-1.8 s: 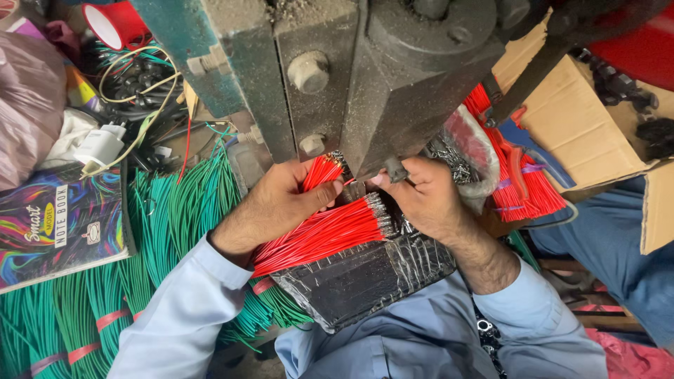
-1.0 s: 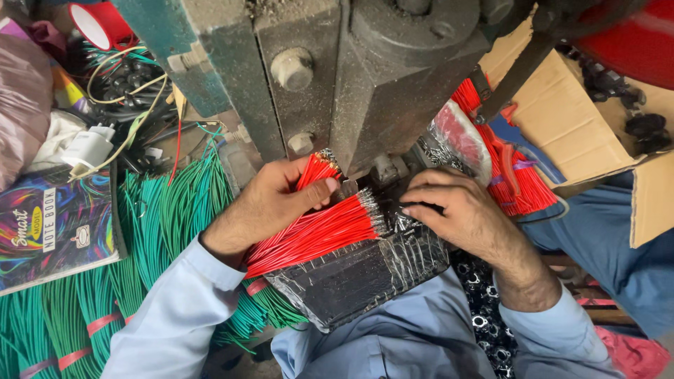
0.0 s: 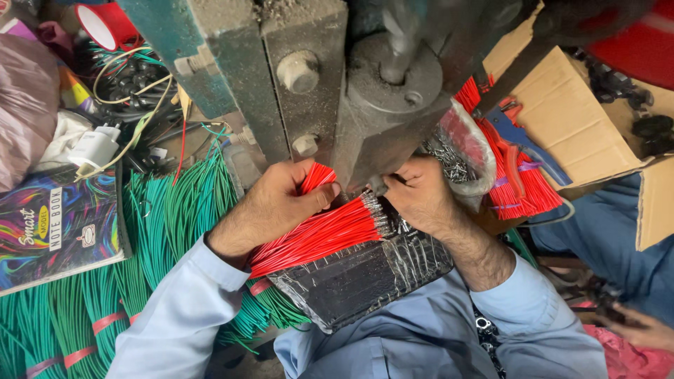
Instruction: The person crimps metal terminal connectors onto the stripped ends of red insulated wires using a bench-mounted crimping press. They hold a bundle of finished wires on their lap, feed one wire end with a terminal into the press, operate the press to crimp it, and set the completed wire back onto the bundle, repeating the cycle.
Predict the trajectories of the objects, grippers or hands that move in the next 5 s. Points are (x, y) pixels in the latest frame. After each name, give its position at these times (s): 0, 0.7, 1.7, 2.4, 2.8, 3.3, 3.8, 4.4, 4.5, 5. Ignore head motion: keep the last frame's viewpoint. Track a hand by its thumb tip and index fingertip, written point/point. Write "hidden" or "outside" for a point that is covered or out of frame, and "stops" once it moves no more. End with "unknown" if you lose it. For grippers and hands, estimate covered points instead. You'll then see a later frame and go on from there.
left hand: (334, 191)/(331, 199) (339, 194)/(343, 191) (334, 195)/(340, 194) (337, 191)/(341, 194) (339, 196)/(340, 193) (336, 189)/(337, 193) (335, 193)/(338, 197) (342, 198)/(345, 196) (337, 192)/(343, 191) (337, 190)/(340, 193)
right hand: (376, 174)/(374, 176) (407, 211)/(404, 201) (369, 182)/(376, 181) (401, 227)/(400, 214) (400, 231)/(401, 216) (391, 184)/(389, 179) (371, 183)/(377, 182) (412, 218)/(406, 205) (411, 222)/(409, 209) (382, 182)/(381, 178)

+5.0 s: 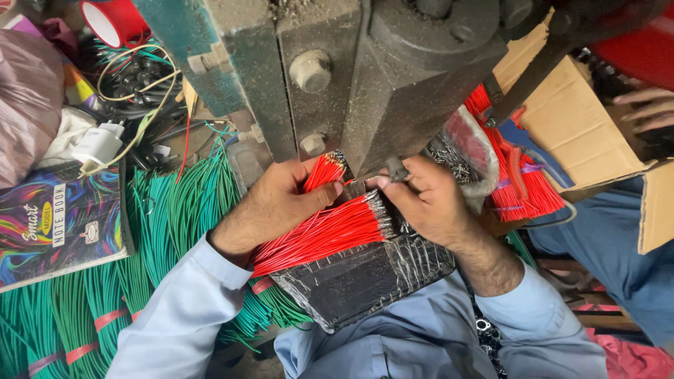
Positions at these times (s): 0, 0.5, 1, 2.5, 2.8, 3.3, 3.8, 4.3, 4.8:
left hand: (340, 190)/(343, 193) (339, 191)/(337, 195) (344, 192)/(350, 192) (343, 194)/(344, 196) (342, 196)/(346, 191) (340, 189)/(343, 193) (341, 190)/(342, 195) (347, 202)/(347, 196) (342, 191)/(345, 193)
right hand: (384, 183)/(384, 179) (377, 181)/(374, 178) (427, 208)/(426, 194) (410, 223)/(407, 207) (407, 199)/(406, 194) (379, 181)/(385, 185) (374, 184)/(379, 185) (389, 199)/(383, 191) (411, 213)/(415, 206)

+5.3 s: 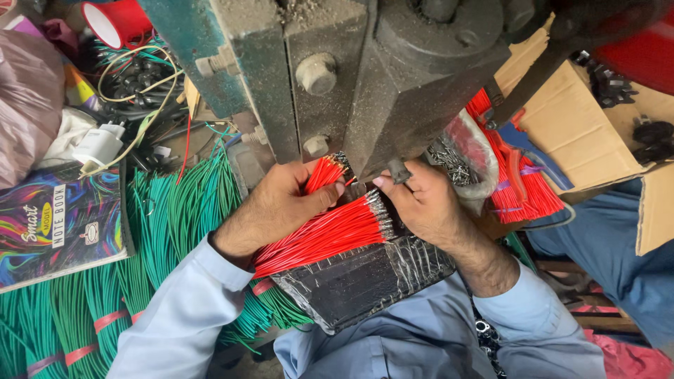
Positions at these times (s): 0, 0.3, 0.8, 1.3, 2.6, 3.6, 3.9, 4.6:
left hand: (340, 192)/(343, 192) (341, 191)/(343, 195) (347, 203)/(348, 195) (339, 191)/(342, 193) (341, 192)/(349, 186) (340, 192)/(341, 199) (347, 203)/(346, 200) (340, 191)/(350, 193)
right hand: (381, 183)/(382, 179) (374, 186)/(383, 187) (391, 204)/(385, 196) (398, 208)/(398, 193) (417, 219)/(414, 209) (376, 185)/(373, 180) (394, 202)/(387, 196) (414, 186)/(407, 178)

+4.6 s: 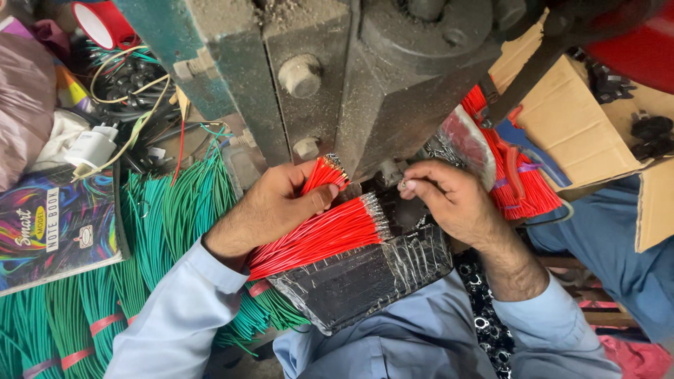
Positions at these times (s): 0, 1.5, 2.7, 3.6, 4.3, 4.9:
right hand: (411, 184)/(404, 176) (424, 216)/(423, 207) (373, 186)/(379, 188) (369, 183)/(378, 188) (375, 194)/(369, 187) (398, 184)/(390, 181)

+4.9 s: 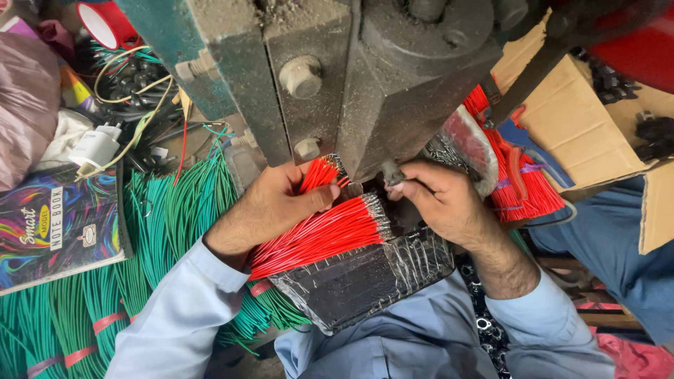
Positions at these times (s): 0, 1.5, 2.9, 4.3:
right hand: (400, 185)/(392, 182) (412, 223)/(411, 215) (376, 181)/(377, 179) (373, 187)/(376, 185)

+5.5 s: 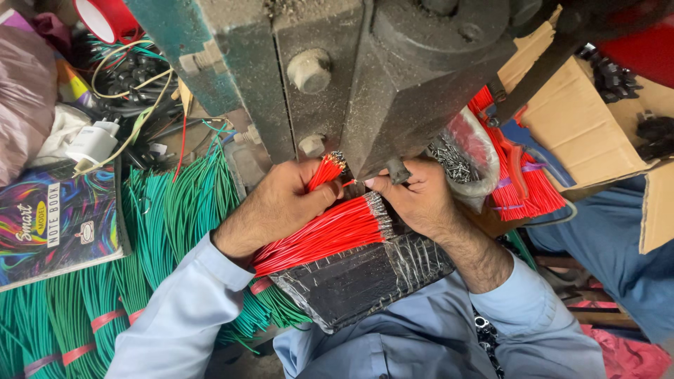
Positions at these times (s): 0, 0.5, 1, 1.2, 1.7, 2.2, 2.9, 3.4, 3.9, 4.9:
bundle of red wires: (317, 226) (315, 225) (314, 226) (314, 226) (315, 229) (321, 255) (320, 243) (319, 243) (321, 241) (321, 237)
left hand: (333, 192)/(339, 192) (332, 189)/(339, 195) (333, 191)/(337, 198) (328, 191)/(336, 194) (342, 197)/(343, 195) (349, 234)/(351, 215) (334, 221)/(350, 198) (338, 214)/(344, 204) (336, 208)/(345, 199) (342, 190)/(341, 189)
right hand: (371, 183)/(380, 183) (371, 181)/(377, 181) (374, 181)/(373, 178) (368, 183)/(373, 185) (367, 220)/(366, 201) (371, 245)/(376, 235) (436, 227)/(431, 210) (423, 202)/(417, 194) (400, 186)/(396, 175) (375, 184)/(380, 183)

